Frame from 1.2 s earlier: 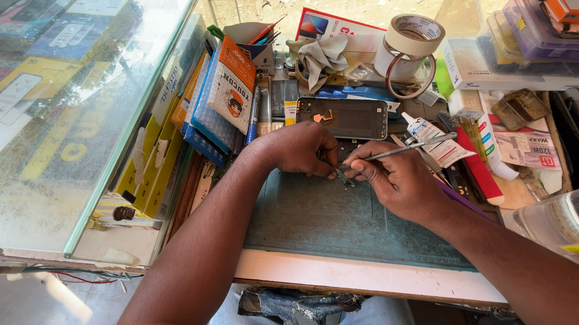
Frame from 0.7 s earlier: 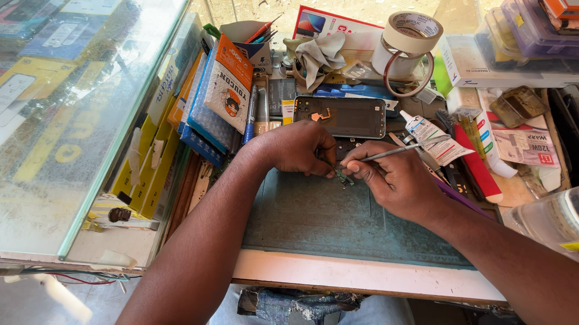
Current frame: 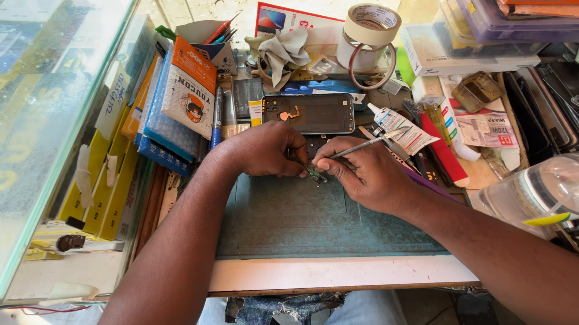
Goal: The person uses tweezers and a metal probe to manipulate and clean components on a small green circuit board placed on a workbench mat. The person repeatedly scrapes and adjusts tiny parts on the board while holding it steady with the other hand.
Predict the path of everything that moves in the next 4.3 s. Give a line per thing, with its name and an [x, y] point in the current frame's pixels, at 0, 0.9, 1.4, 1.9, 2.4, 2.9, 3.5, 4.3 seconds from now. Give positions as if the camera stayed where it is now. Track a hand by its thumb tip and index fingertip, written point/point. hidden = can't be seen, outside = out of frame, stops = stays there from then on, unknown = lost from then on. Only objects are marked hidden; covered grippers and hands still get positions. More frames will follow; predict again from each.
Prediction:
thin metal probe tool: [360, 146] [364, 149] [354, 146] [348, 147] [354, 144] [362, 145] [355, 145] [354, 146]

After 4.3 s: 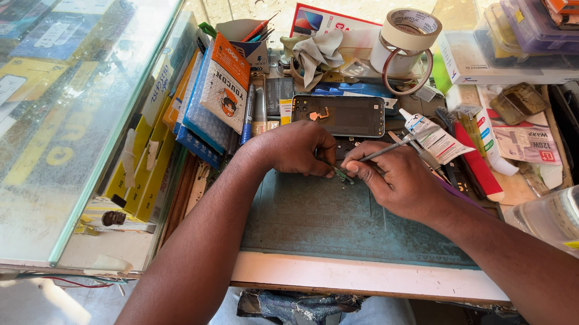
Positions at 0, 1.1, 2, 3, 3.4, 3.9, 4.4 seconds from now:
thin metal probe tool: [386, 150] [394, 144] [399, 136] [384, 146] [385, 146] [377, 148] [376, 150]
small green circuit board: [343, 175] [342, 176] [341, 179] [334, 185] stops
right hand: [352, 168]/[350, 164] [352, 167]/[352, 163] [361, 156]/[360, 159] [345, 172]/[348, 170] [344, 175]/[348, 173] [343, 177]/[345, 173] [343, 176]/[343, 173]

